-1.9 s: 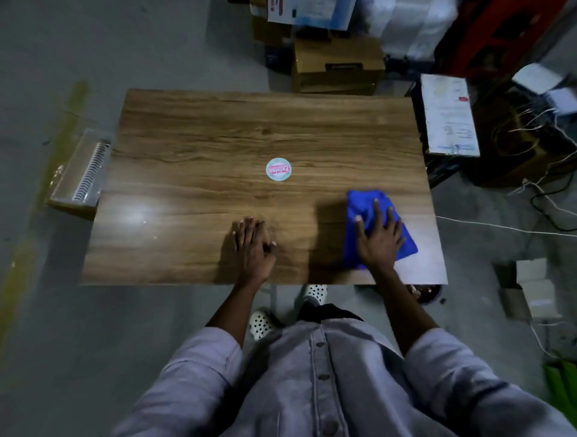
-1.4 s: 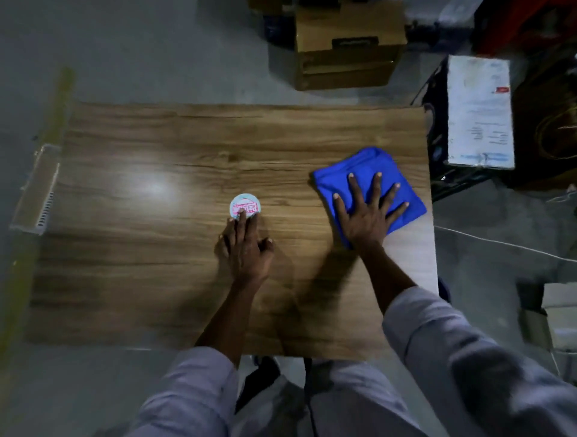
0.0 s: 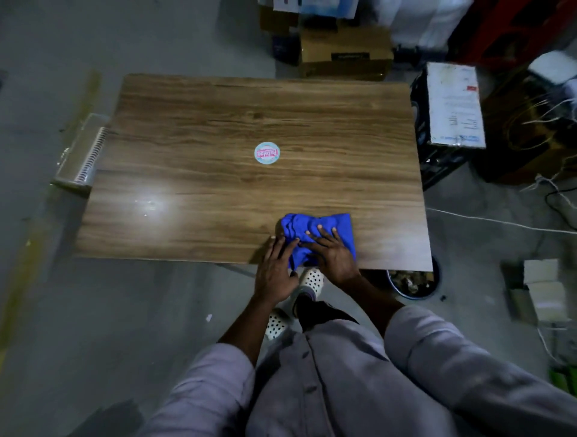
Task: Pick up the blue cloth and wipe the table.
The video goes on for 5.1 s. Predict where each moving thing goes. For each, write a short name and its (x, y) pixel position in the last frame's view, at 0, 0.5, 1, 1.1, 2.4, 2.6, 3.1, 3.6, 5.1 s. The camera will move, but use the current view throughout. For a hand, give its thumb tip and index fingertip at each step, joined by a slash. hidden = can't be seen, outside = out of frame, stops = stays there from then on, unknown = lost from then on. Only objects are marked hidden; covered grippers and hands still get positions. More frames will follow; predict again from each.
blue cloth: (317, 237) (337, 276) (408, 166) (392, 166) (348, 212) (345, 243) (390, 226) (369, 167) (400, 208)
left hand: (292, 276)/(294, 240) (295, 278)/(304, 274) (335, 201)/(334, 191) (337, 187)/(333, 176) (313, 244)/(322, 238) (308, 250)/(317, 246) (330, 237)/(335, 231) (343, 197)/(343, 197) (370, 236)/(364, 218)
right hand: (315, 257)/(305, 245) (332, 276)/(325, 266) (399, 159)/(404, 154) (376, 170)/(385, 156) (354, 230)/(337, 220) (356, 260)/(337, 250) (417, 246)/(401, 217) (359, 193)/(351, 179) (381, 220)/(386, 205)

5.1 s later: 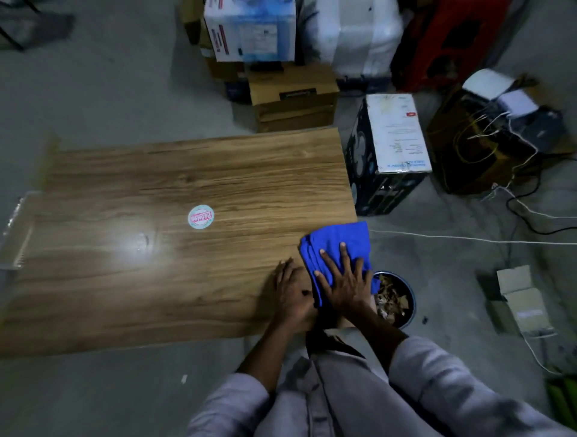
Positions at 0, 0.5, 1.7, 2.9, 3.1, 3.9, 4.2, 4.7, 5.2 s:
blue cloth: (338, 259) (329, 303) (323, 354) (270, 269) (261, 237) (320, 189) (317, 186) (306, 172) (317, 161)
left hand: (308, 296)/(303, 274) (298, 345)/(298, 314) (320, 339)/(324, 315) (272, 249)/(277, 248) (261, 251)/(262, 236) (284, 211)/(292, 204) (292, 189)/(285, 178) (292, 194)/(281, 174) (291, 190)/(280, 173)
right hand: (319, 276)/(326, 256) (313, 327)/(317, 307) (332, 340)/(327, 301) (274, 263)/(271, 263) (294, 244)/(289, 249) (326, 184)/(343, 174) (300, 185)/(308, 172) (289, 176)/(289, 157) (300, 156)/(308, 143)

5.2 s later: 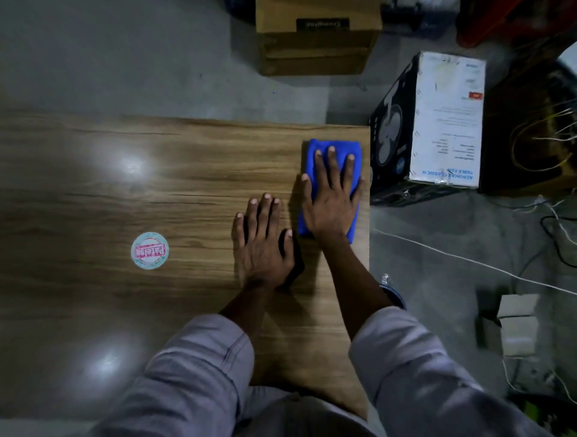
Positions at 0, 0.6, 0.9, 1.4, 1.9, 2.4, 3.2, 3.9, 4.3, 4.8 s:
blue cloth: (331, 189) (349, 156) (355, 213) (355, 159) (354, 252) (355, 183) (355, 227) (352, 292) (351, 394) (354, 393)
left hand: (285, 232)/(272, 201) (286, 232)/(273, 202) (287, 232)/(272, 200) (287, 232)/(272, 201) (287, 233)/(272, 202) (287, 233)/(272, 202) (289, 234)/(274, 206) (305, 369)/(288, 327) (306, 395)/(286, 339) (296, 406)/(284, 364)
right hand: (307, 178)/(322, 155) (325, 148)/(336, 124) (335, 198)/(356, 178) (347, 142)/(360, 124) (354, 236)/(360, 213) (348, 166)/(355, 147) (351, 205)/(364, 183) (348, 274)/(361, 250) (351, 382)/(358, 352) (350, 389)/(356, 360)

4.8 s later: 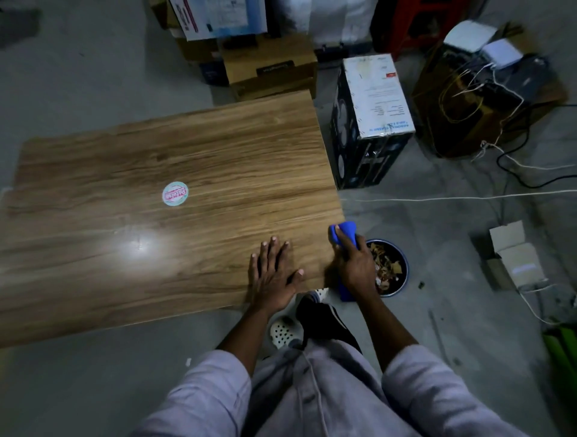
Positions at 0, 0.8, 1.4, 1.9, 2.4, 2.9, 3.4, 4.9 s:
blue cloth: (343, 255) (361, 296) (338, 290) (355, 276) (329, 269) (318, 270) (356, 268) (319, 276)
left hand: (300, 270)/(284, 241) (294, 284)/(283, 254) (287, 293)/(280, 263) (278, 299)/(278, 266) (279, 304)/(278, 266) (267, 306)/(271, 272) (265, 310)/(271, 276) (258, 313)/(262, 278)
right hand: (339, 252)/(338, 230) (355, 293)/(349, 266) (341, 285)/(368, 268) (359, 293)/(358, 261) (334, 302)/(321, 254) (316, 287)/(312, 265) (370, 307)/(358, 280) (312, 289)/(310, 272)

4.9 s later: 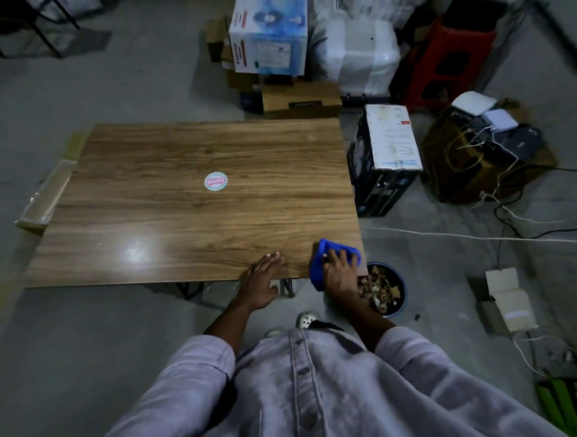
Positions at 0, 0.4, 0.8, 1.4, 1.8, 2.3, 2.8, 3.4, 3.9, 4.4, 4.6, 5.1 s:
blue cloth: (333, 262) (331, 274) (328, 270) (317, 271) (209, 274) (224, 277) (165, 275) (92, 282) (99, 275) (68, 273) (81, 272) (20, 277)
left hand: (275, 288)/(282, 258) (282, 291)/(281, 259) (279, 307)/(274, 276) (239, 309)/(230, 274) (179, 310)/(182, 277) (142, 317)/(147, 283) (92, 298)/(89, 272) (60, 277)/(63, 266) (17, 267)/(23, 260) (19, 262)/(29, 260) (29, 272)/(30, 279) (12, 266)/(17, 271)
right hand: (325, 272)/(325, 259) (329, 289)/(322, 264) (328, 281)/(320, 269) (319, 279)/(314, 265) (204, 278)/(203, 267) (223, 287)/(224, 269) (161, 287)/(169, 264) (100, 286)/(93, 272) (95, 302)/(95, 271) (66, 292)/(72, 265) (74, 298)/(80, 265) (19, 296)/(9, 278)

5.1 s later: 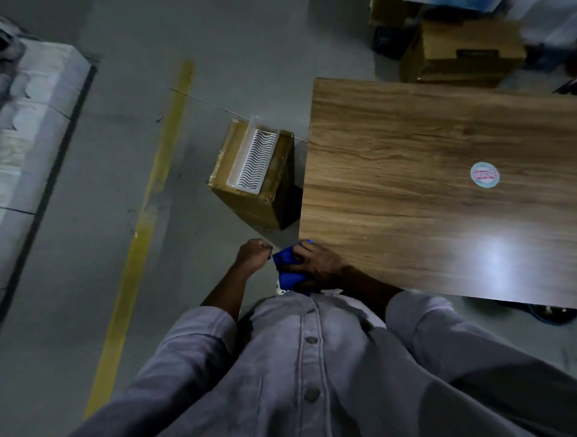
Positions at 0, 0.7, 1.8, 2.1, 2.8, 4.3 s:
blue cloth: (292, 266) (310, 221) (306, 207) (308, 198) (314, 149) (322, 120)
left hand: (269, 248)/(271, 253) (273, 251)/(275, 252) (277, 236)/(281, 233) (281, 234)/(284, 231) (296, 198)/(299, 196) (313, 158)/(314, 154)
right hand: (297, 286)/(282, 266) (316, 236)/(304, 231) (301, 226)/(294, 220) (300, 215)/(298, 210) (300, 166)/(301, 155) (312, 136)/(306, 128)

